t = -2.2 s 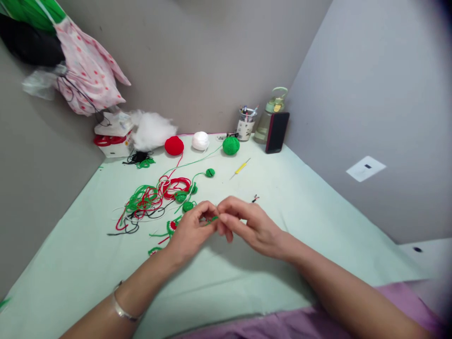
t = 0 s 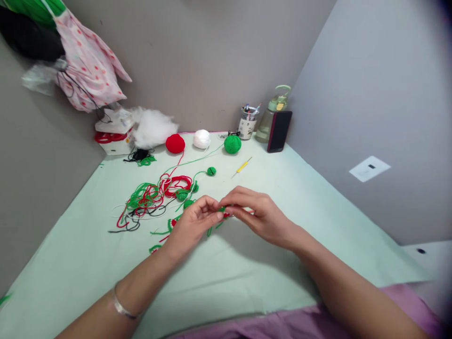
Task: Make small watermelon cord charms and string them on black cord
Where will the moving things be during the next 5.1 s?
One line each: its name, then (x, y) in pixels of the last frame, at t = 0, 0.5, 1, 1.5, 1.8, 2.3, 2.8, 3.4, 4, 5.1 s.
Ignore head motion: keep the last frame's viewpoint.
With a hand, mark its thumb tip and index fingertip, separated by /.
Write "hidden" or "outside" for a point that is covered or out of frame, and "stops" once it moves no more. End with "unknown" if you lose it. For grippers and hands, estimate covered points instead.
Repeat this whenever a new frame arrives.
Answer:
left hand: (225, 212)/(221, 212) (224, 217)/(214, 213) (223, 212)/(218, 211) (221, 209)/(223, 209) (222, 210)/(224, 210) (224, 216)/(227, 218) (222, 209)/(221, 208) (221, 208)/(220, 209) (223, 211)/(222, 213) (226, 215)/(221, 218)
right hand: (228, 207)/(218, 207) (232, 213)/(221, 224) (254, 185)/(253, 193) (240, 201)/(234, 206) (240, 201)/(234, 208) (234, 212)/(231, 217) (232, 204)/(224, 208) (244, 198)/(231, 205) (243, 202)/(231, 207) (229, 210)/(227, 215)

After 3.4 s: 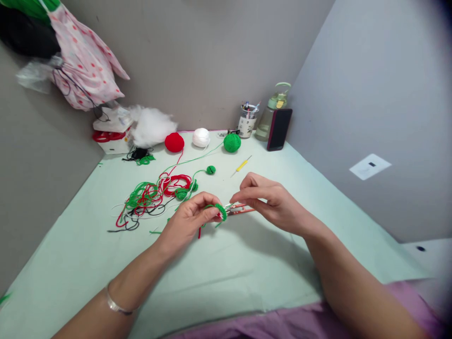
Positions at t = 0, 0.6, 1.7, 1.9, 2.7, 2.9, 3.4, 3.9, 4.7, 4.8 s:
thin metal yarn needle: (229, 204) (227, 208) hidden hidden (232, 200) (231, 202) (229, 207) (236, 196) (251, 174) (239, 191)
left hand: (221, 207)/(220, 209) (223, 210)/(222, 212) (226, 214)/(221, 217) (227, 218)/(220, 219) (223, 208)/(224, 207) (223, 208)/(225, 209) (226, 212)/(228, 214) (224, 210)/(222, 210) (226, 213)/(221, 213) (224, 209)/(222, 209)
right hand: (245, 197)/(231, 204) (243, 201)/(231, 206) (229, 209)/(227, 214) (240, 193)/(241, 198) (244, 197)/(237, 206) (243, 197)/(237, 206) (237, 205)/(233, 213) (230, 206)/(222, 206) (252, 184)/(252, 189) (246, 190)/(246, 195)

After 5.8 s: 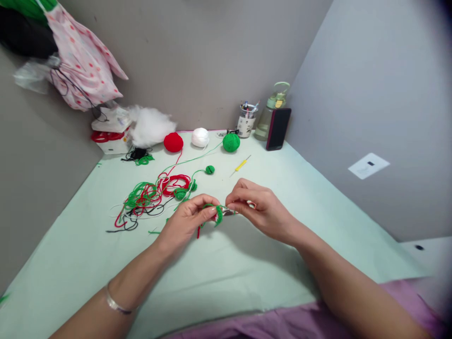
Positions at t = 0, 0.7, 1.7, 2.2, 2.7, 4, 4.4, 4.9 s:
crocheted watermelon slice charm: (217, 215) (219, 215) (218, 219) (212, 202) (207, 200) (206, 199) (208, 202) (210, 204)
thin metal yarn needle: hidden hidden (244, 172) (230, 188) (220, 201) (221, 202) (220, 203) hidden
short green yarn strand: hidden hidden (235, 204) (227, 197) hidden hidden hidden hidden
left hand: (220, 207)/(220, 210) (220, 208)/(219, 211) (225, 210)/(218, 211) (218, 204)/(215, 204) (212, 201)/(213, 200) (212, 200)/(211, 199) (214, 204)/(213, 203) (217, 206)/(216, 204)
right hand: (231, 203)/(228, 211) (225, 206)/(220, 208) (247, 180)/(246, 187) (237, 190)/(236, 195) (237, 200)/(225, 205) (234, 203)/(226, 209) (233, 205)/(224, 211) (229, 205)/(223, 212)

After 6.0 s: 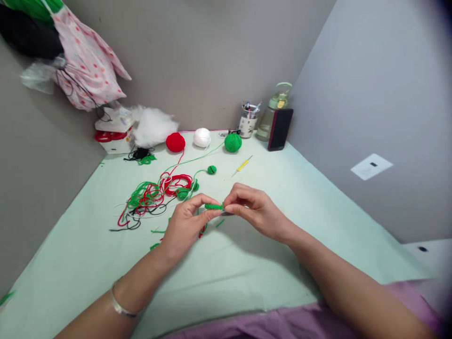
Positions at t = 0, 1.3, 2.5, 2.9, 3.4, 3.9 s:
crocheted watermelon slice charm: (214, 207) (217, 208) (223, 219) (230, 229) (229, 229) (215, 208)
thin metal yarn needle: hidden hidden hidden (230, 198) (235, 181) hidden
short green yarn strand: hidden hidden (236, 231) (233, 212) (236, 209) (227, 217)
left hand: (222, 210)/(219, 209) (225, 208)/(224, 211) (235, 222)/(225, 216) (243, 235)/(228, 226) (239, 236)/(224, 228) (225, 210)/(221, 203)
right hand: (226, 206)/(227, 213) (229, 200)/(224, 201) (222, 206)/(226, 209) (228, 192)/(230, 196) (236, 182)/(240, 187) (241, 185)/(242, 185)

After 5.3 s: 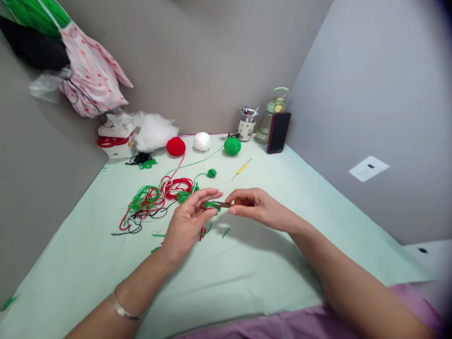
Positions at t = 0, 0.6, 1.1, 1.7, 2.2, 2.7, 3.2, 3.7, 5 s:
crocheted watermelon slice charm: (211, 205) (213, 208) (216, 211) (194, 189) (207, 201) (202, 206) stops
orange thread snips: (230, 204) (227, 203) (231, 207) (235, 213) stops
thin metal yarn needle: hidden hidden hidden (229, 199) (230, 194) (230, 188) (231, 182) stops
length of black cord: (134, 225) (134, 225) (134, 225) (134, 225) (134, 225) (134, 225) (134, 225) hidden (160, 211)
left hand: (220, 208)/(217, 193) (220, 210)/(216, 191) (219, 210)/(215, 191) (197, 192)/(190, 175) (208, 201)/(205, 186) (198, 194)/(195, 172) (141, 172)/(137, 162) (169, 202)/(166, 208) (174, 189)/(176, 190)
right hand: (227, 210)/(228, 213) (230, 208)/(227, 209) (221, 216)/(218, 218) (254, 186)/(249, 191) (238, 198)/(235, 201) (236, 199)/(234, 204) (237, 192)/(232, 191) (234, 194)/(232, 193) (234, 193)/(235, 196)

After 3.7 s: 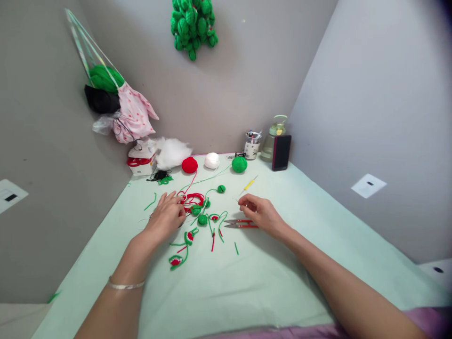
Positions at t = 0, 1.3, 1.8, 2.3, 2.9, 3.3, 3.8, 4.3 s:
thin metal yarn needle: (239, 199) (239, 198) hidden hidden hidden hidden (239, 209) (231, 212)
length of black cord: hidden (181, 219) (168, 234) (229, 198) (238, 205) (216, 196) (236, 214) (229, 211)
left hand: (185, 214)/(182, 219) (193, 201)/(194, 202) (221, 215)/(222, 208) (203, 196)/(203, 196) (213, 224)/(215, 234) (175, 184)/(176, 192) (228, 222)/(236, 214) (226, 224)/(233, 205)
right hand: (243, 208)/(241, 207) (242, 206)/(243, 209) (231, 227)/(233, 230) (258, 195)/(259, 199) (265, 184)/(268, 185) (247, 197)/(248, 198) (243, 206)/(245, 207) (234, 216)/(231, 221)

